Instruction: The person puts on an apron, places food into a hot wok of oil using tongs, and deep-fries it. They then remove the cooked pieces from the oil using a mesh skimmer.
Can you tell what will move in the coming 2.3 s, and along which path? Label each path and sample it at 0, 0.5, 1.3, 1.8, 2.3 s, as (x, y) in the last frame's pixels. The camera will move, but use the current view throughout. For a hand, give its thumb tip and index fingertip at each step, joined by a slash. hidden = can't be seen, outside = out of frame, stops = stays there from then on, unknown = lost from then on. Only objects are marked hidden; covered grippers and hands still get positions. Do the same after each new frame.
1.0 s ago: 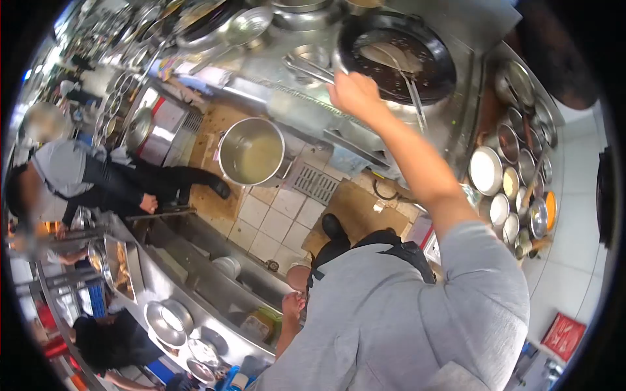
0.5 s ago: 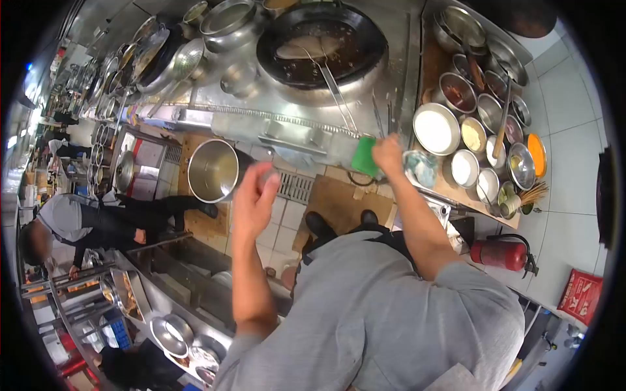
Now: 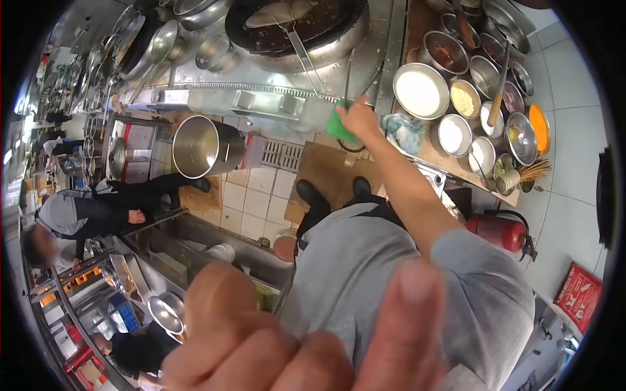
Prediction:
light blue plastic apron: (267, 126) (267, 126) (274, 160) (278, 161) (271, 162)
left hand: (379, 350)/(361, 279) (268, 144)/(264, 142) (282, 197)/(279, 193) (299, 200)/(302, 205) (276, 207)/(275, 209)
right hand: (345, 106)/(366, 100) (359, 131)/(357, 141) (365, 149)/(362, 160) (289, 192)/(298, 193) (315, 90)/(327, 83)

